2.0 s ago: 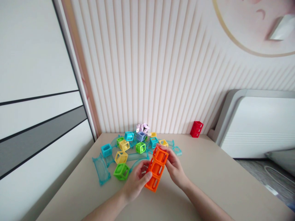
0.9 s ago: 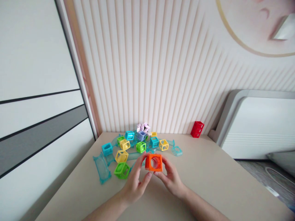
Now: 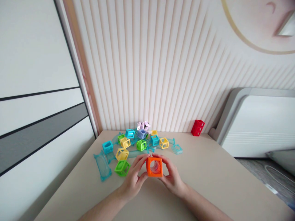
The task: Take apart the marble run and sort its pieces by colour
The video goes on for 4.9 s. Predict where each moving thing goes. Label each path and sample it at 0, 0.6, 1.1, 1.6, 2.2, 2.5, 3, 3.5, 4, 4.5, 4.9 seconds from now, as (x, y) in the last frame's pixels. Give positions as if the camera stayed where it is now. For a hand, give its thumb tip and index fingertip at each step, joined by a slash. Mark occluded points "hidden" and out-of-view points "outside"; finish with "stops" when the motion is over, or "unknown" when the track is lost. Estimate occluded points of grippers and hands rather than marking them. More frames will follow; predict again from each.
orange three-cube stack: (155, 167) (155, 166) (157, 159) (154, 158) (157, 156) (149, 160) (153, 165) stops
left hand: (148, 171)/(149, 157) (149, 172)/(149, 156) (150, 167)/(152, 155) (146, 161)/(148, 152) (149, 175)/(150, 154) (146, 165)/(147, 156) (147, 171)/(151, 165) (148, 171)/(151, 166) stops
right hand: (155, 174)/(156, 156) (156, 173)/(156, 155) (164, 156)/(156, 153) (161, 157)/(153, 150) (162, 157)/(165, 142) (160, 160)/(161, 148) (161, 172)/(156, 164) (162, 172)/(156, 168) (161, 171)/(155, 168) (160, 170)/(156, 166) (160, 172)/(156, 168)

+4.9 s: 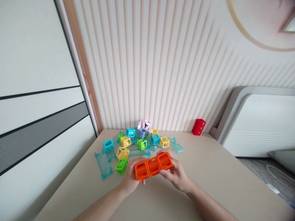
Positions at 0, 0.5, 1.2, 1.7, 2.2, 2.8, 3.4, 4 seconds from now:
orange three-cube stack: (153, 166) (153, 165) (155, 159) (154, 158) (197, 132) (208, 135) stops
left hand: (150, 170)/(152, 166) (150, 170)/(152, 166) (148, 169)/(152, 154) (145, 171)/(149, 153) (150, 178)/(160, 175) (151, 181)/(159, 184) (151, 183)/(159, 186) (155, 186)/(161, 190)
right hand: (161, 171)/(157, 167) (162, 169)/(156, 165) (161, 160)/(160, 143) (157, 163)/(153, 150) (193, 136)/(202, 130) (201, 139)/(215, 136) (203, 141)/(210, 137) (199, 140)/(205, 130)

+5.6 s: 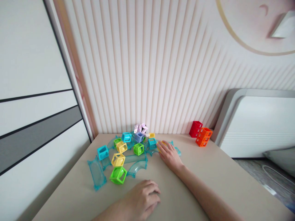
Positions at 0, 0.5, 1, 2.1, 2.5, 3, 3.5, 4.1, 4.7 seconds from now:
yellow cube: (161, 147) (161, 147) hidden (171, 142) (164, 150) (154, 155) (147, 159) (148, 165) (150, 168)
left hand: (156, 203)/(161, 205) (155, 202)/(160, 202) (155, 155)/(159, 142) (157, 158)/(160, 143) (160, 168)/(159, 150) (154, 170)/(148, 152) (147, 158)/(146, 152) (149, 159)/(150, 156) (151, 160)/(152, 158)
right hand: (162, 151)/(156, 145) (160, 151)/(158, 149) (161, 152)/(156, 147) (173, 144)/(170, 139) (170, 150)/(165, 146) (157, 163)/(158, 152) (158, 171)/(148, 168) (155, 135)/(156, 133) (153, 137)/(155, 136)

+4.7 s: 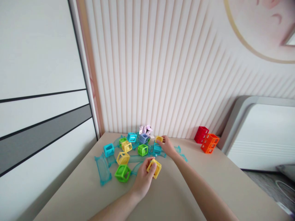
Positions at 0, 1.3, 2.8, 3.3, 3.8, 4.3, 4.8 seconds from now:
yellow cube: (154, 169) (154, 167) (151, 162) (152, 164) (149, 165) (148, 163) (148, 161)
yellow cube: (159, 140) (165, 142) (167, 142) (166, 146) (161, 153) (160, 153) (158, 150)
left hand: (156, 162)/(156, 160) (156, 161)/(155, 159) (152, 159)/(149, 152) (154, 161)/(152, 158) (149, 163)/(150, 156) (147, 160)/(149, 156) (149, 158)/(147, 153)
right hand: (157, 140)/(159, 138) (165, 143)/(166, 141) (164, 144)/(165, 140) (167, 148)/(169, 138) (161, 158)/(164, 148) (159, 158)/(164, 151) (160, 157)/(165, 144)

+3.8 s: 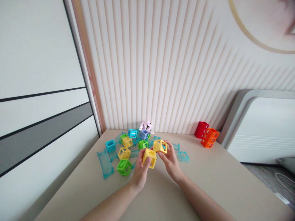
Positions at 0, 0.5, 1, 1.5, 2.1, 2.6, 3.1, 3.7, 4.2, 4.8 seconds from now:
yellow cube: (149, 158) (148, 157) (148, 155) (150, 157) (150, 159) (154, 163) (155, 164) (162, 159) (159, 164) (158, 165)
yellow cube: (160, 147) (160, 147) (158, 144) (156, 148) (154, 149) (156, 150) (157, 151) (161, 147) (157, 151) (156, 152)
wide translucent teal track: (106, 164) (106, 164) (106, 164) (106, 164) (106, 164) (106, 164) (106, 164) (106, 164) (107, 170) (102, 158)
left hand: (149, 156)/(150, 151) (147, 154)/(149, 150) (149, 152)/(148, 148) (152, 153)/(150, 148) (153, 155)/(152, 147) (152, 156)/(156, 148) (152, 157)/(155, 148) (126, 139)/(127, 141) (122, 153)/(126, 150) (125, 152)/(127, 149)
right hand: (160, 152)/(164, 142) (158, 152)/(163, 145) (160, 152)/(165, 139) (160, 153)/(160, 143) (159, 154)/(158, 143) (159, 154)/(153, 150) (159, 156)/(152, 155) (167, 147)/(156, 148) (164, 149)/(153, 152) (163, 151)/(153, 156)

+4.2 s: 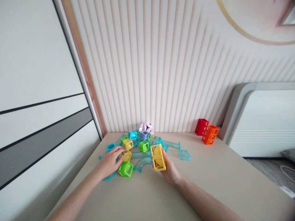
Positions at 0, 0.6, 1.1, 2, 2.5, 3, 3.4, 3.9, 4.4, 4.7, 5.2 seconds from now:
yellow cube: (159, 164) (158, 165) (157, 166) (155, 171) (151, 184) (153, 175) (156, 165) (158, 162) stops
yellow cube: (157, 151) (156, 152) (154, 152) (152, 157) (145, 169) (149, 161) (154, 152) (156, 150) stops
yellow cube: (126, 156) (126, 155) (126, 154) (127, 156) (124, 153) (125, 155) (134, 151) (153, 181) (147, 166) stops
green cube: (126, 169) (127, 169) (127, 169) (131, 178) (128, 164) stops
wide translucent teal track: (107, 172) (103, 161) (102, 160) (101, 163) (100, 163) (99, 166) (102, 167) (104, 168) stops
left hand: (123, 155)/(126, 152) (126, 154)/(128, 151) (126, 154)/(127, 153) (126, 158)/(127, 158) (125, 154)/(123, 157) (125, 153)/(125, 156) (134, 147)/(133, 144) (155, 188)/(157, 173) (148, 166)/(150, 158) (148, 167)/(151, 159) (151, 166)/(150, 153)
right hand: (163, 149)/(153, 152) (162, 150)/(153, 156) (161, 151)/(152, 158) (158, 155)/(150, 160) (152, 167)/(142, 170) (155, 157)/(146, 164) (160, 150)/(151, 153) (162, 148)/(153, 153) (162, 148)/(154, 152) (163, 148)/(152, 153) (161, 149)/(155, 150)

